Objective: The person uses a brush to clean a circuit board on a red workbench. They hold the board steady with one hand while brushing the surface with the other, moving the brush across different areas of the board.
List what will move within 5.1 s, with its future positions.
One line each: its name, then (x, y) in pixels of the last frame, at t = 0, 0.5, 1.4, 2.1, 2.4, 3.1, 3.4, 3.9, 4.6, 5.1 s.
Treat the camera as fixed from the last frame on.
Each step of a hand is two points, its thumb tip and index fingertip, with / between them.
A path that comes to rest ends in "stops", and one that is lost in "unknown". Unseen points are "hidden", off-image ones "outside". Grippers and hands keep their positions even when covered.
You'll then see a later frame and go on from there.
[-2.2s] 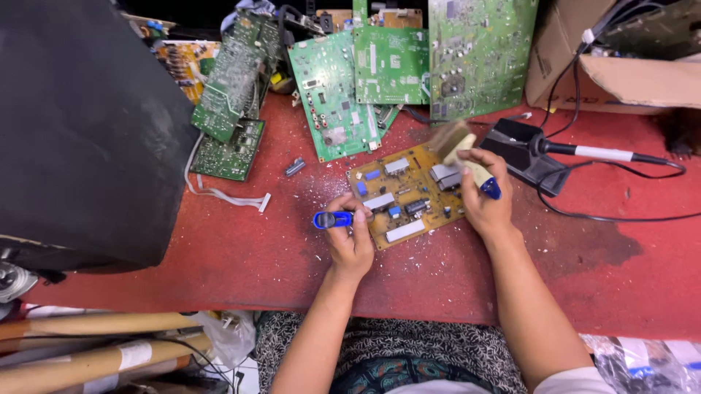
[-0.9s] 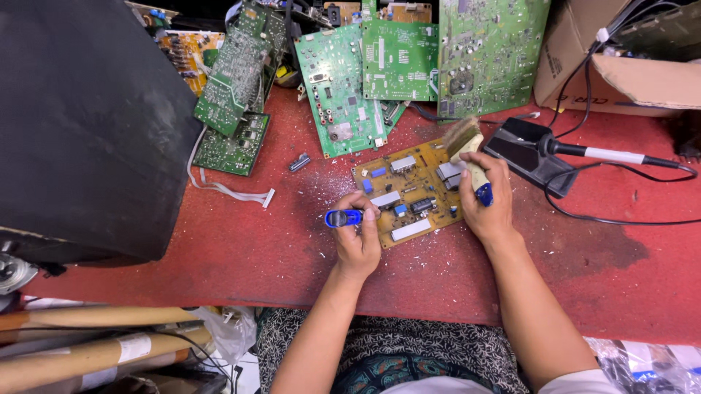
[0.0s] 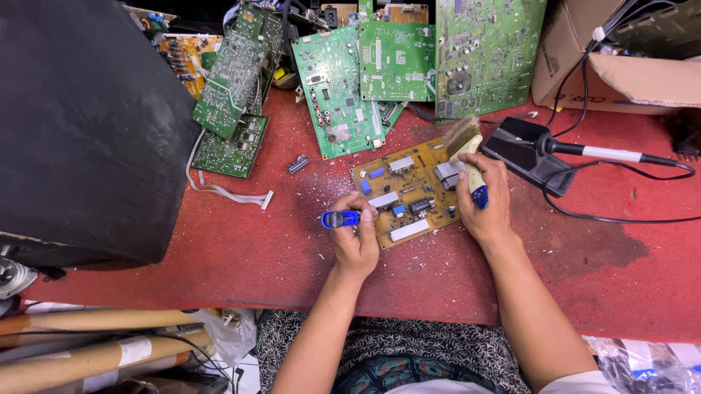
cream paintbrush with blue handle tip: (468, 162) (463, 164) (458, 166) (454, 167) stops
right hand: (463, 171)/(468, 154) (460, 171)/(469, 154) (452, 174)/(461, 159) (450, 177)/(462, 160) (450, 177)/(461, 159) (450, 177)/(460, 160) (453, 171)/(464, 155) (445, 177)/(455, 161) (451, 174)/(461, 158) (448, 176)/(460, 158)

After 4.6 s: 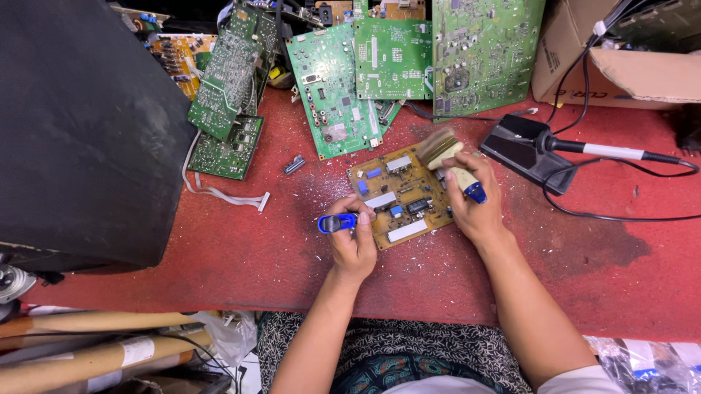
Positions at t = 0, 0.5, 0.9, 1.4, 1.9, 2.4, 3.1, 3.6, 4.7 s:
cream paintbrush with blue handle tip: (452, 164) (449, 165) (451, 164) (453, 155) (387, 132) (381, 123) (404, 131) (453, 181) (483, 143)
right hand: (449, 174)/(459, 157) (446, 175)/(458, 157) (450, 173)/(461, 155) (457, 154)/(471, 139) (372, 131)/(384, 113) (371, 122)/(382, 104) (396, 128)/(402, 114) (452, 184)/(450, 157) (487, 142)/(505, 115)

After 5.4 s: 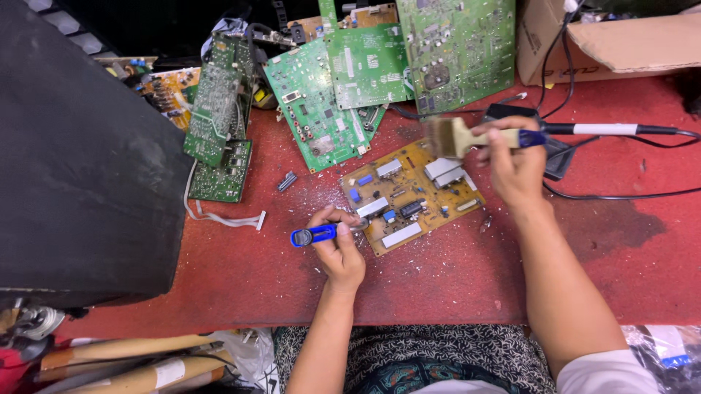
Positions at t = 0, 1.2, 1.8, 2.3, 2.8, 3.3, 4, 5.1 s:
cream paintbrush with blue handle tip: (478, 138) (472, 179) (433, 176) (432, 184) (434, 191) (418, 196) (413, 192) (428, 187)
right hand: (493, 131)/(496, 123) (499, 161)/(481, 154) (454, 174)/(441, 168) (451, 177)/(446, 170) (442, 190)/(441, 179) (422, 198)/(418, 182) (423, 199)/(415, 179) (439, 183)/(440, 169)

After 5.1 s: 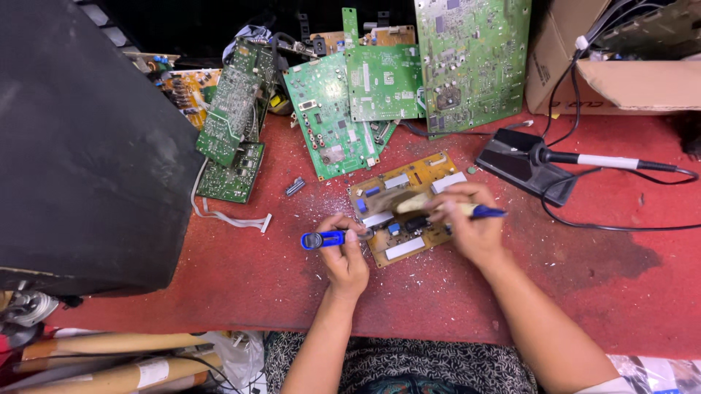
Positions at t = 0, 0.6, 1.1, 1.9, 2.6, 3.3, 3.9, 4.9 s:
cream paintbrush with blue handle tip: (433, 205) (439, 202) (447, 200) (434, 209) (434, 212) (432, 212) (450, 198) (436, 211)
right hand: (445, 202)/(446, 188) (446, 200)/(449, 190) (455, 196)/(457, 191) (445, 206)/(446, 201) (446, 209)/(446, 207) (442, 208)/(443, 201) (461, 193)/(465, 183) (448, 205)/(450, 195)

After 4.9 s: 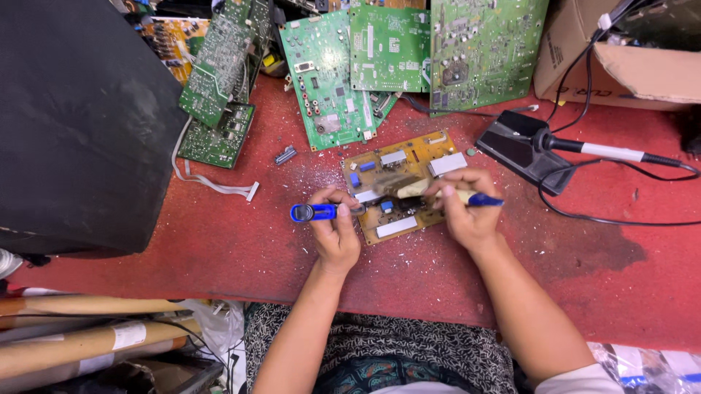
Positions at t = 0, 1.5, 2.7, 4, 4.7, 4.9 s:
cream paintbrush with blue handle tip: (434, 192) (436, 190) (466, 191) (456, 183) (475, 185) (459, 187)
right hand: (446, 186)/(449, 176) (449, 183)/(454, 170) (483, 172)/(486, 162) (475, 167)/(475, 167) (493, 158)/(487, 167) (471, 180)/(468, 176)

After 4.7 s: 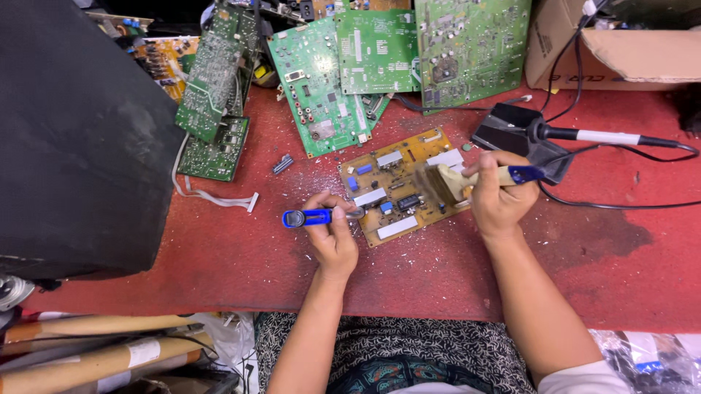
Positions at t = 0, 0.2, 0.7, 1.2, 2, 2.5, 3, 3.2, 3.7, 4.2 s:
cream paintbrush with blue handle tip: (471, 180) (455, 183) (449, 178) (454, 168) (441, 148) (442, 146) (471, 137) (459, 144) (476, 135) (457, 146)
right hand: (486, 152)/(482, 160) (466, 174)/(462, 171) (456, 172)/(457, 170) (470, 162)/(465, 161) (456, 154)/(451, 148) (449, 150)/(447, 145) (488, 137)/(492, 126) (474, 143)/(482, 128) (485, 142)/(497, 127) (471, 143)/(480, 131)

